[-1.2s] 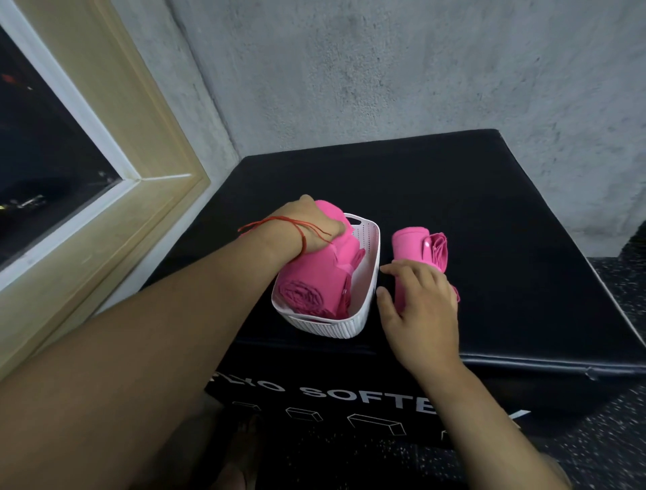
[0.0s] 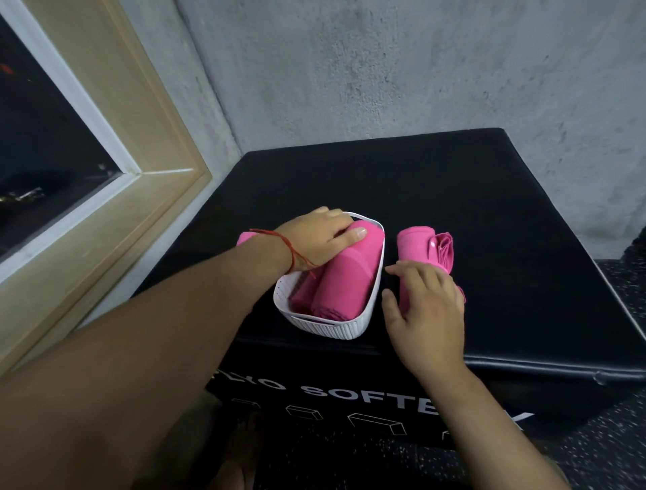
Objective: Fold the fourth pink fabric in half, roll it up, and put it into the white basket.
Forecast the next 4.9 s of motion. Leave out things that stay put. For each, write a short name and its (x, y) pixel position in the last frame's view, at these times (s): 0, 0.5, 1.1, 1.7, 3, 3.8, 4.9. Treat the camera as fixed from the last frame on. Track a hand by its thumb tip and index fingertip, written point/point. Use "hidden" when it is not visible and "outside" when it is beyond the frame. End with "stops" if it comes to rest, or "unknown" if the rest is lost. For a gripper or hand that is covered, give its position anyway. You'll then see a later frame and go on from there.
rolled pink fabric: (349, 271) (349, 277) (353, 278) (356, 279) (339, 306) hidden hidden
rolled pink fabric: (422, 257) (422, 257) (422, 257) (430, 259) (354, 241) (347, 258) (346, 279)
rolled pink fabric: (245, 239) (245, 239) (245, 239) (245, 239) (288, 225) (308, 259) (308, 272)
left hand: (361, 231)/(347, 244) (355, 235)/(350, 231) (342, 300)/(354, 247) (341, 322)/(355, 250) (300, 215)/(289, 223) (326, 261)/(322, 221) (319, 236)/(316, 209)
right hand: (390, 295)/(391, 273) (393, 295)/(394, 273) (391, 293)/(392, 269) (421, 289)/(437, 257) (364, 228)/(385, 194) (359, 236)/(365, 199) (317, 236)/(333, 220)

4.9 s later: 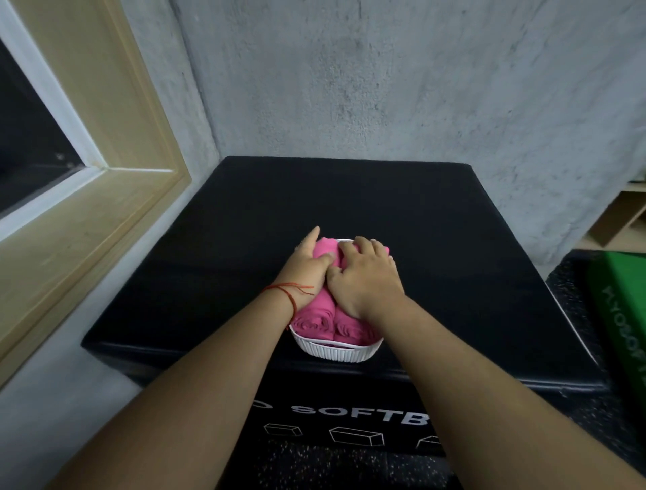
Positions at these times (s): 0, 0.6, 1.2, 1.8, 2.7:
rolled pink fabric: (357, 303) (361, 303) (367, 288) (363, 288) (276, 200)
rolled pink fabric: (319, 294) (324, 298) (320, 283) (319, 284) (244, 201)
white plastic basket: (338, 328) (338, 328) (338, 328) (338, 324) (262, 234)
left hand: (330, 258)/(324, 231) (328, 257)/(345, 237) (288, 270)/(285, 254) (241, 332)/(213, 296) (212, 280)/(200, 288)
right hand: (334, 261)/(343, 243) (338, 266)/(355, 241) (362, 277)/(393, 255) (347, 269)/(369, 249) (272, 202)/(278, 221)

